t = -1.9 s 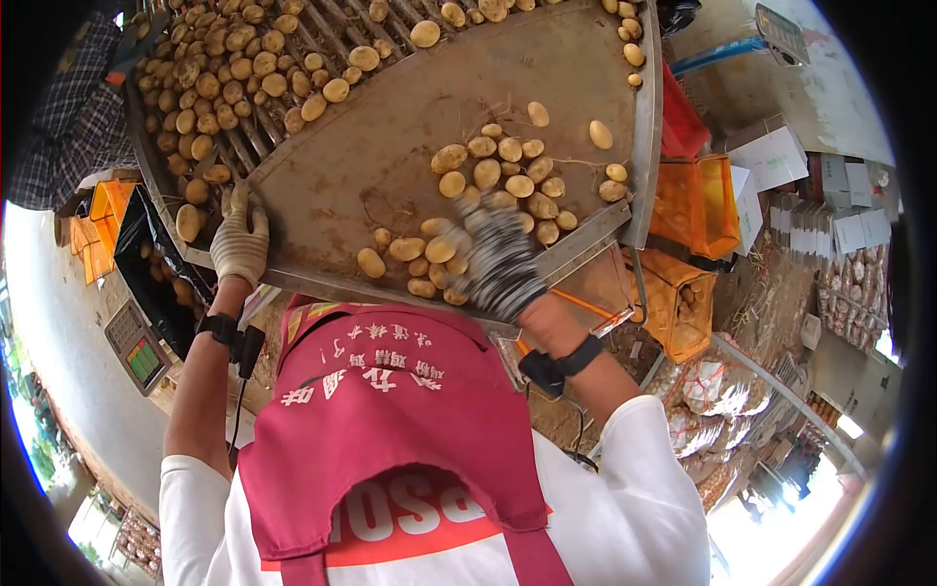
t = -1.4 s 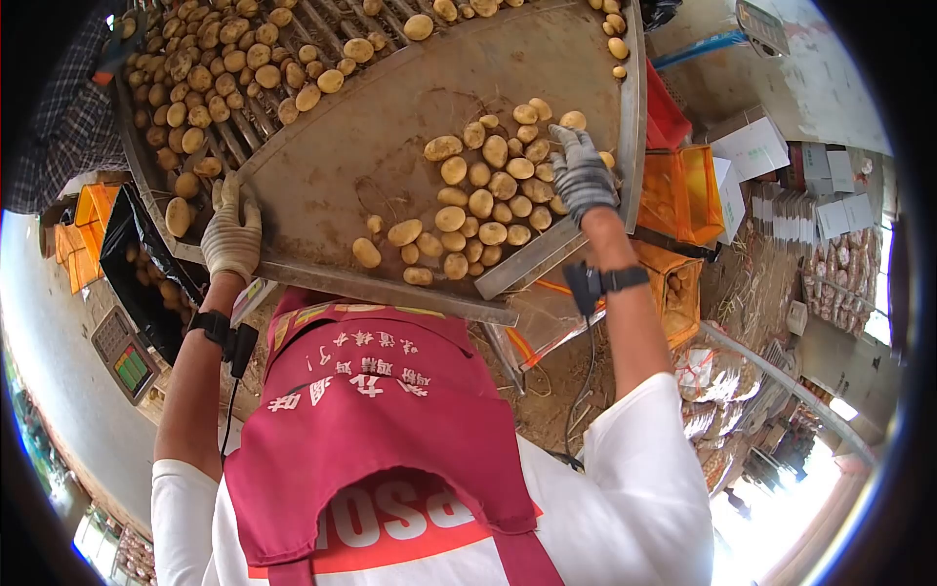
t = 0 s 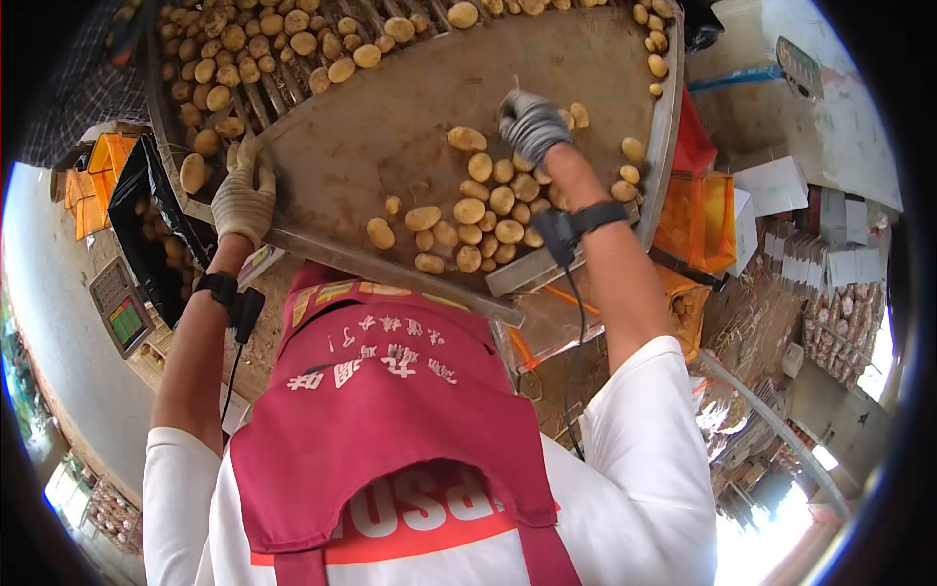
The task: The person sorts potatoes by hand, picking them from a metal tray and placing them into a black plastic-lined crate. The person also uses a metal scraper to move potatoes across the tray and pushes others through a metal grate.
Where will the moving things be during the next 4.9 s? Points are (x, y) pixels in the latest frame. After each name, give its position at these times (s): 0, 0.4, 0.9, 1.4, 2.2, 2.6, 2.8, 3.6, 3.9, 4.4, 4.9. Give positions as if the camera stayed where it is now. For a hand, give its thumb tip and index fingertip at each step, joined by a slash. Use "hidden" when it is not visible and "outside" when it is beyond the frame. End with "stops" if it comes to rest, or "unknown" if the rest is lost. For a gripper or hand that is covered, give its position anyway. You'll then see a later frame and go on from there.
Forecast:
metal scraper bar: (545, 261) (545, 261) (545, 261) (556, 256) (578, 89) stops
right hand: (507, 124)/(514, 113) (630, 300)/(629, 289) (557, 360)/(561, 361) (602, 232)/(597, 212) (546, 135)/(562, 93) (529, 255)/(565, 209) (533, 268)/(577, 225) (505, 270)/(522, 235) (597, 220)/(619, 193) (527, 228)/(549, 192) (535, 109)/(558, 98)

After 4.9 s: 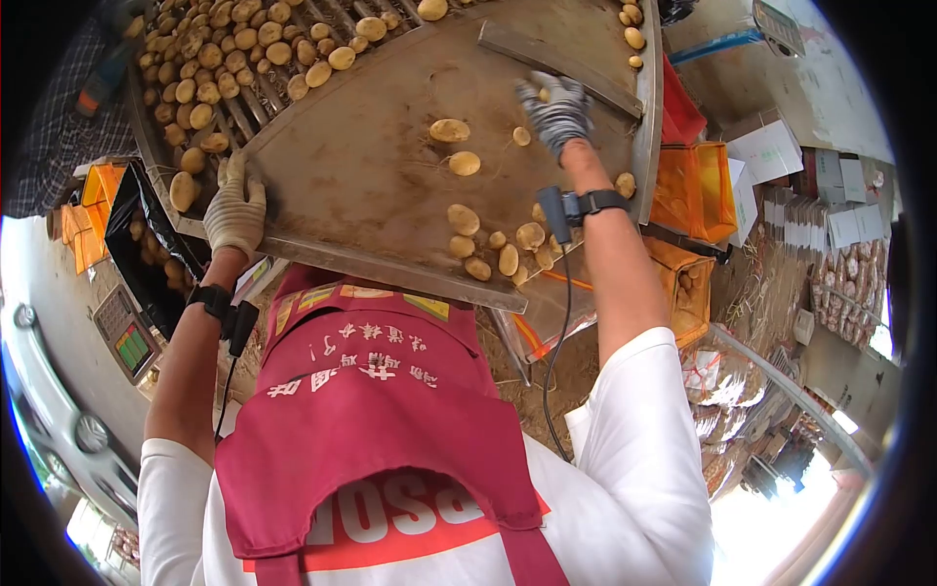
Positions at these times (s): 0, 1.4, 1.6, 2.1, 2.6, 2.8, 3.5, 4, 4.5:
metal scraper bar: (559, 67) (559, 67) (559, 67) (559, 67) (559, 67) (559, 67) (553, 63) (533, 28) (532, 231)
right hand: (514, 91)/(537, 79) (521, 226)/(528, 205) (534, 202)/(537, 196) (611, 135)/(615, 129) (538, 197)/(566, 169) (506, 245)/(509, 213) (618, 105)/(625, 79) (604, 74)/(601, 40) (593, 195)/(582, 180)

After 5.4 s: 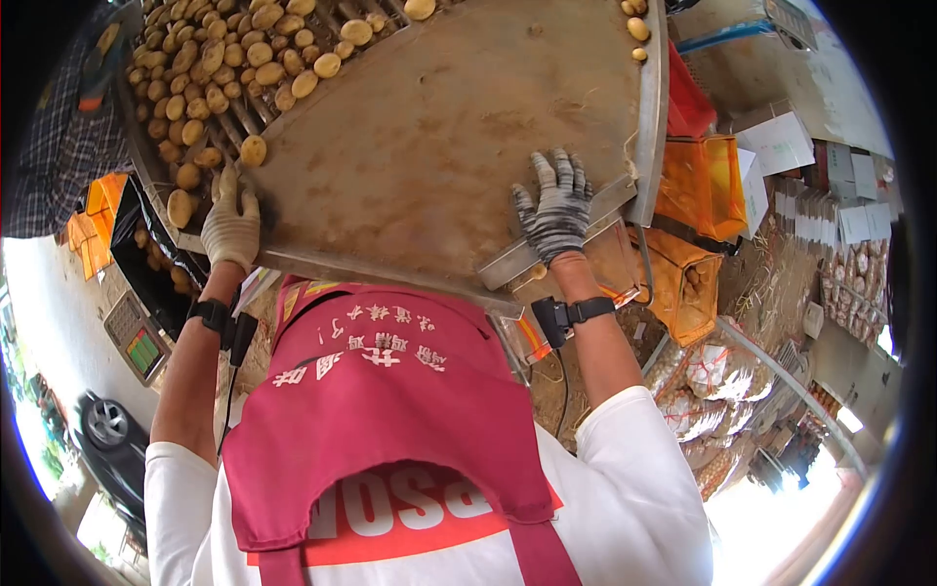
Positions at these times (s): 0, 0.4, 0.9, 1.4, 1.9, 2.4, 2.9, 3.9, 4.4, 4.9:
left hand: (247, 190)/(231, 161) (249, 198)/(231, 164) (249, 216)/(241, 177) (218, 224)/(217, 174) (236, 221)/(240, 180) (230, 221)/(234, 176) (230, 216)/(229, 178) stops
right hand: (519, 189)/(541, 155) (522, 188)/(539, 156) (514, 193)/(530, 158) (232, 178)/(233, 157) (163, 88)/(167, 52) (185, 91)/(200, 58) (235, 124)/(248, 101) (335, 190)/(340, 155) (200, 102)/(193, 73) (335, 64)/(334, 36)

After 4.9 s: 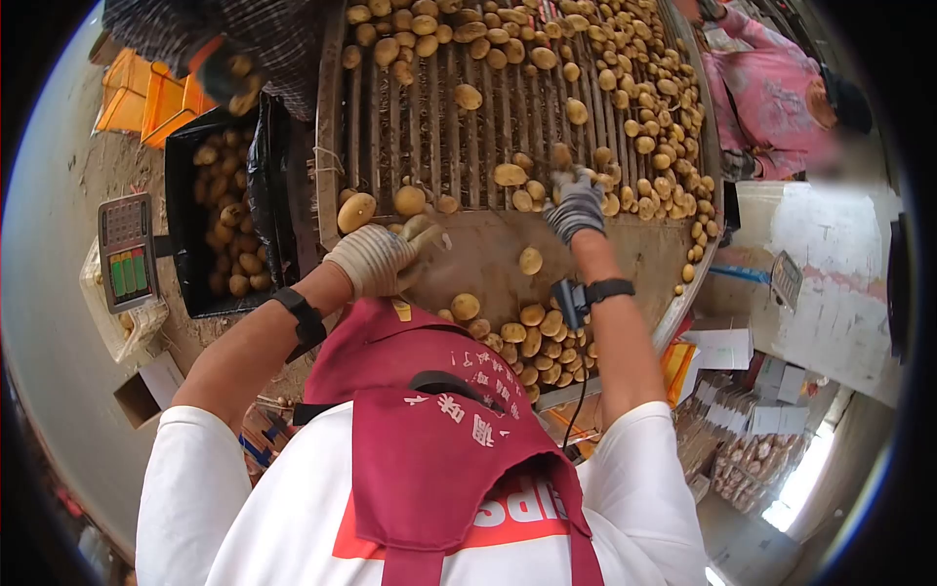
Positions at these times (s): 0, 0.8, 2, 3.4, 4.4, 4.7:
large lumpy potato: hidden (582, 340) (582, 340) hidden (558, 359) (568, 376)
round brownish potato: hidden hidden (509, 290) (497, 322) hidden hidden
left hand: (410, 268)/(432, 228) (408, 238)/(448, 188) (439, 282)/(453, 244) (525, 318)/(542, 332) (399, 298)/(400, 251) (489, 329)/(498, 288)
right hand: (547, 206)/(554, 179) (558, 398)/(585, 382) (575, 263)/(580, 255) (527, 362)/(530, 324) (582, 362)/(561, 343) (593, 373)/(562, 361)

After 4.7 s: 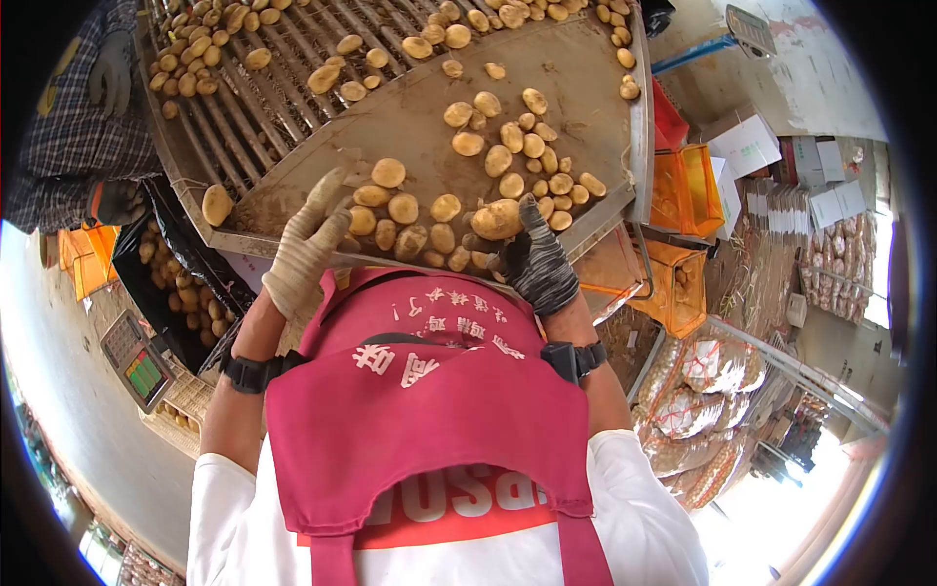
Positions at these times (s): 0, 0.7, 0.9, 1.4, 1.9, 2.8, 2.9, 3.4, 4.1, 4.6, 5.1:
large lumpy potato: (496, 220) (703, 294) hidden hidden hidden hidden hidden hidden hidden hidden hidden
round yellow potato: hidden hidden hidden (387, 173) (387, 173) (400, 191) (401, 192) (408, 202) (251, 249) hidden hidden
handful of potatoes: hidden hidden hidden hidden (470, 155) (417, 161) (458, 187) (441, 209) (364, 189) (166, 318) hidden
left hand: (342, 218)/(340, 176) (323, 200)/(308, 170) (327, 198)/(307, 169) (325, 198)/(305, 169) (323, 197)/(301, 167) (322, 199)/(301, 169) (321, 198)/(302, 168) (379, 221)/(403, 179) (209, 242)/(240, 206) (162, 319)/(170, 302) (223, 268)/(230, 240)
right hand: (529, 200)/(488, 209) (718, 287)/(706, 282) (652, 236)/(647, 230) (529, 190)/(541, 157) (480, 174)/(474, 147) (409, 188)/(397, 160) (461, 213)/(455, 186) (440, 221)/(422, 188) (358, 207)/(359, 177) (140, 311)/(162, 279) (455, 114)/(426, 105)

